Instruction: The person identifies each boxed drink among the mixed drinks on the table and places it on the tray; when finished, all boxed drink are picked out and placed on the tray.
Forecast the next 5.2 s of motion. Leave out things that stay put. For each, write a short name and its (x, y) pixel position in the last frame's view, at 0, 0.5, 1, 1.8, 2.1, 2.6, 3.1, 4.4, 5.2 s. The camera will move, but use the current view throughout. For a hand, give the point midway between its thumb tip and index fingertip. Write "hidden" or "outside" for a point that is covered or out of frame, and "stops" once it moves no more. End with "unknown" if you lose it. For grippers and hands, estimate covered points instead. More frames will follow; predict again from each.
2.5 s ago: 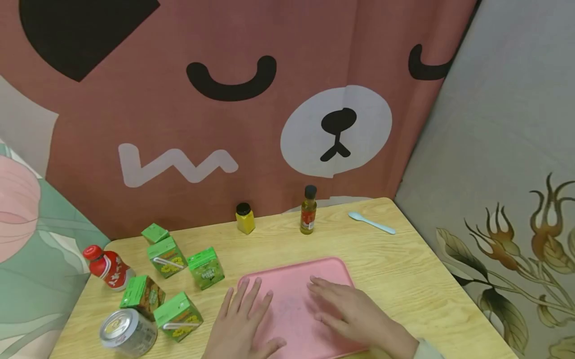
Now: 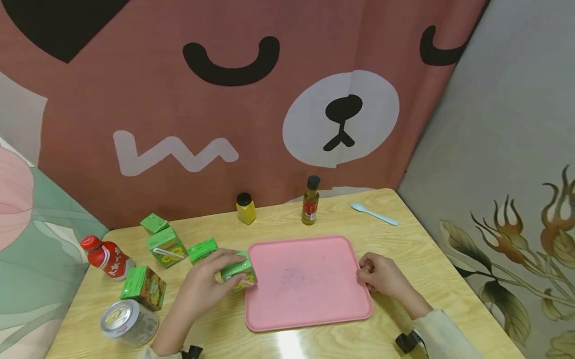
green and yellow drink box with straw: (239, 271) (263, 254) stops
bright green drink box: (203, 250) (203, 250) (203, 250) (203, 250) (203, 250) (208, 264) (214, 279) (244, 291) (292, 258)
left hand: (248, 270) (271, 252) (275, 252) (252, 240) (218, 247) (212, 257) (215, 273) (252, 286) (302, 255)

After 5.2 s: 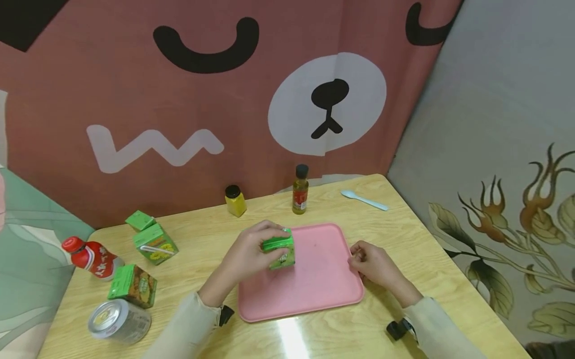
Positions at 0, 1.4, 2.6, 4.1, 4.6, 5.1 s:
bright green drink box: (280, 250) (293, 239) (275, 238) stops
green and yellow drink box with straw: (155, 244) (155, 244) (155, 244) (169, 243) (202, 255) (204, 263)
left hand: (292, 247) (301, 235) (189, 233) (172, 237) (207, 242) (206, 254)

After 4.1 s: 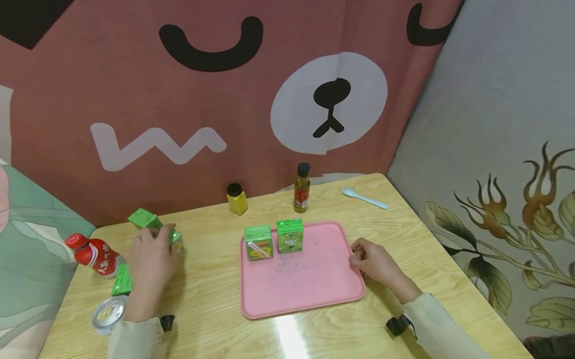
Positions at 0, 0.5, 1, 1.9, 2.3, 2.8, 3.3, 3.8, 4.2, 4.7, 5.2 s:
green and yellow drink box with straw: (172, 240) (206, 252) (208, 260) (212, 263) (212, 264) (212, 265) (266, 273) (309, 251) (319, 246) (325, 238) (326, 233)
left hand: (175, 235) (210, 240) (210, 252) (217, 260) (219, 261) (221, 264) (278, 273) (322, 249) (332, 243) (339, 234) (339, 229)

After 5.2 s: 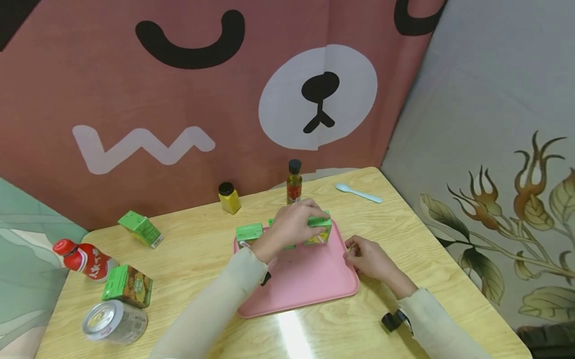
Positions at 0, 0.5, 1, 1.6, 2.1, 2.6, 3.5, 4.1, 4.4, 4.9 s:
green and brown drink box: (128, 286) (128, 286) (128, 286) (128, 286) (128, 286) (128, 286) (134, 286) (173, 277) (174, 276) (182, 283)
left hand: (331, 226) (333, 226) (334, 226) (328, 217) (236, 214) (149, 256) (135, 271) (177, 264) (176, 268) (183, 278)

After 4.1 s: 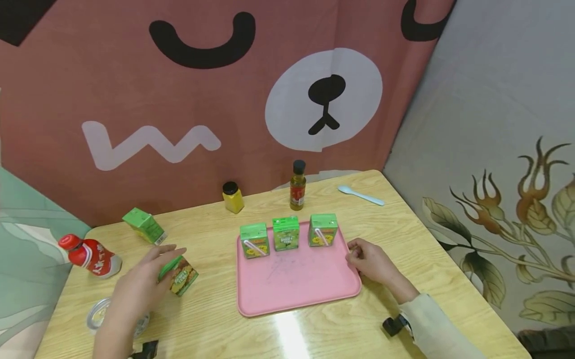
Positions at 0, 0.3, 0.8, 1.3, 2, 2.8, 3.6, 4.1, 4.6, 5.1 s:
green and brown drink box: (180, 274) (180, 273) (189, 279) (194, 282) (199, 280) (224, 276) (256, 278) stops
left hand: (182, 262) (180, 265) (188, 275) (197, 278) (207, 277) (232, 273) (265, 277) (268, 280) stops

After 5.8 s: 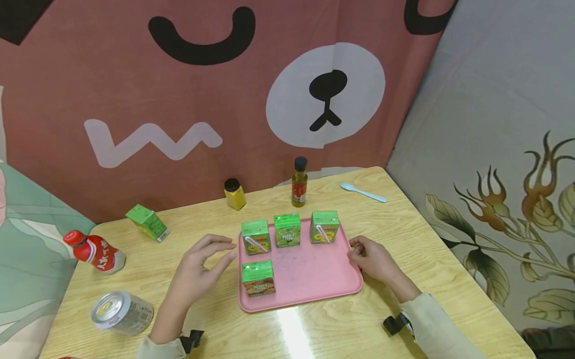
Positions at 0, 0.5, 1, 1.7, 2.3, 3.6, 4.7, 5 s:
green and yellow drink box with straw: (147, 222) (147, 222) (147, 222) (147, 216) (161, 219) (200, 268) (203, 273) (203, 273)
left hand: (236, 252) (192, 225) (164, 212) (151, 205) (165, 212) (205, 265) (211, 274) (212, 273)

